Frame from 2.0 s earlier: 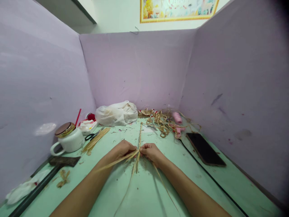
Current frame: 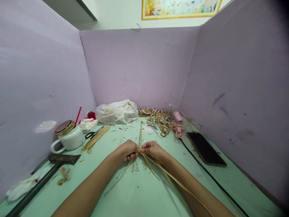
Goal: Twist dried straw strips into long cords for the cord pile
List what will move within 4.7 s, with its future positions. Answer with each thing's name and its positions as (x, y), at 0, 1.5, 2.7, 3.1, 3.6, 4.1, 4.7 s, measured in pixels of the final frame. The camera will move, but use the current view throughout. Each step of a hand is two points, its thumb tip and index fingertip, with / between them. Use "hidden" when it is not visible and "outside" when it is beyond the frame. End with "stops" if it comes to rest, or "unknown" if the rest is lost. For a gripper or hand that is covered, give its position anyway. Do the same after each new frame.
left hand: (140, 152)/(138, 154) (139, 151)/(136, 151) (141, 156)/(139, 159) (140, 153)/(141, 155) (142, 154)/(139, 155) (139, 154)/(136, 154) (139, 154)/(137, 156)
right hand: (141, 152)/(142, 152) (144, 143)/(144, 148) (140, 154)/(142, 152) (141, 153)/(141, 152) (145, 156)/(144, 158) (143, 151)/(143, 156) (140, 153)/(142, 156)

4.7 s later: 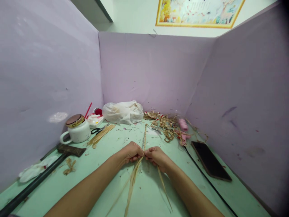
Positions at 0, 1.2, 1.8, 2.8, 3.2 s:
left hand: (143, 156)/(141, 157) (146, 158)/(143, 159) (143, 158)/(141, 158) (142, 161)/(141, 163) (145, 161)/(144, 163)
right hand: (144, 154)/(146, 157) (145, 158)/(145, 158) (147, 162)/(145, 165) (145, 158)/(146, 157) (145, 159)/(146, 157)

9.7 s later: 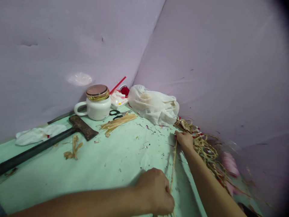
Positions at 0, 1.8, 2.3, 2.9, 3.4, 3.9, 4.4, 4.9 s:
braided straw cord with loose strips: (173, 172) (168, 166) (174, 169) (176, 185) (194, 159) (182, 128) (182, 141) (182, 149)
right hand: (176, 132)/(175, 138) (177, 136)/(175, 131) (183, 131)/(181, 128) (181, 142)/(179, 143) (184, 158)/(185, 144) (201, 165)/(189, 171) (179, 155)/(176, 151) (188, 144)/(182, 148)

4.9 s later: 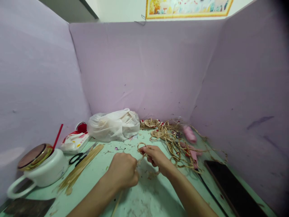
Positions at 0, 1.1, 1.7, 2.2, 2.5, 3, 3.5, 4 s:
braided straw cord with loose strips: (141, 156) (134, 160) (137, 165) (143, 157) (143, 152) (148, 150) (145, 148) (145, 151)
left hand: (133, 170)/(131, 170) (128, 153)/(126, 158) (131, 159)/(130, 160) (140, 154)/(140, 158) (140, 143)/(140, 144) (142, 142)/(141, 142) (141, 144)/(141, 145) (142, 147)/(142, 148)
right hand: (141, 149)/(141, 154) (134, 159)/(136, 161) (141, 167)/(142, 168) (146, 148)/(146, 150) (145, 138)/(144, 139) (146, 137)/(146, 138) (151, 146)/(149, 149) (152, 147)/(152, 150)

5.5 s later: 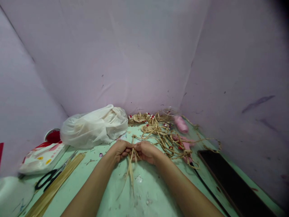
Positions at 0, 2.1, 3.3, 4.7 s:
right hand: (134, 150)/(130, 151) (137, 150)/(136, 152) (134, 153)/(136, 156) (134, 149)/(138, 150)

